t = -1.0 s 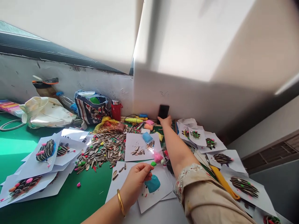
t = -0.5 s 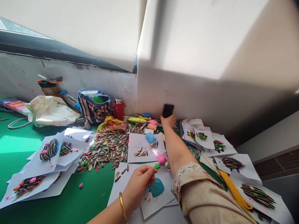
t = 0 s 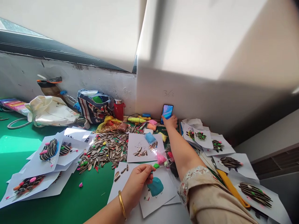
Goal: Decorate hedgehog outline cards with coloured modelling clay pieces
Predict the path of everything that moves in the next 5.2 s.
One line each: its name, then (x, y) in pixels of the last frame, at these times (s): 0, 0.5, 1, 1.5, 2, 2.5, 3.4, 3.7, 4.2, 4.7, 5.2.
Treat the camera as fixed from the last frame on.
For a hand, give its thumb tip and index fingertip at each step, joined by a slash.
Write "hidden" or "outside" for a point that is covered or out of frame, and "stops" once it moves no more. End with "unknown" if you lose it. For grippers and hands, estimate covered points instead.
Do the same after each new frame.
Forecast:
left hand: (153, 165)/(155, 171) (156, 168)/(156, 168) (156, 169)/(156, 167) (158, 170)/(157, 168) (155, 167)/(157, 167) (156, 169)/(157, 163) (156, 170)/(157, 173) (158, 171)/(156, 177) (159, 172)/(160, 172) (159, 172)/(161, 177) (155, 169)/(155, 167)
right hand: (163, 116)/(174, 115) (168, 127)/(165, 119) (172, 125)/(170, 117) (173, 126)/(166, 118) (174, 126)/(169, 117) (174, 124)/(170, 116) (153, 175)/(152, 171) (161, 175)/(158, 175) (158, 177)/(157, 176) (160, 176)/(156, 174) (158, 182)/(153, 167)

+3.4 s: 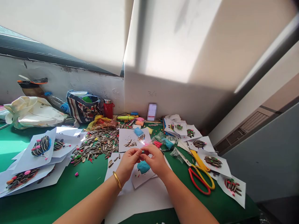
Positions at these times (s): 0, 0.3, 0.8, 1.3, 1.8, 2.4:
right hand: (141, 154)/(140, 152) (146, 154)/(144, 155) (145, 155)/(144, 155) (146, 155)/(143, 154) (144, 158)/(140, 148) (151, 124)/(152, 120)

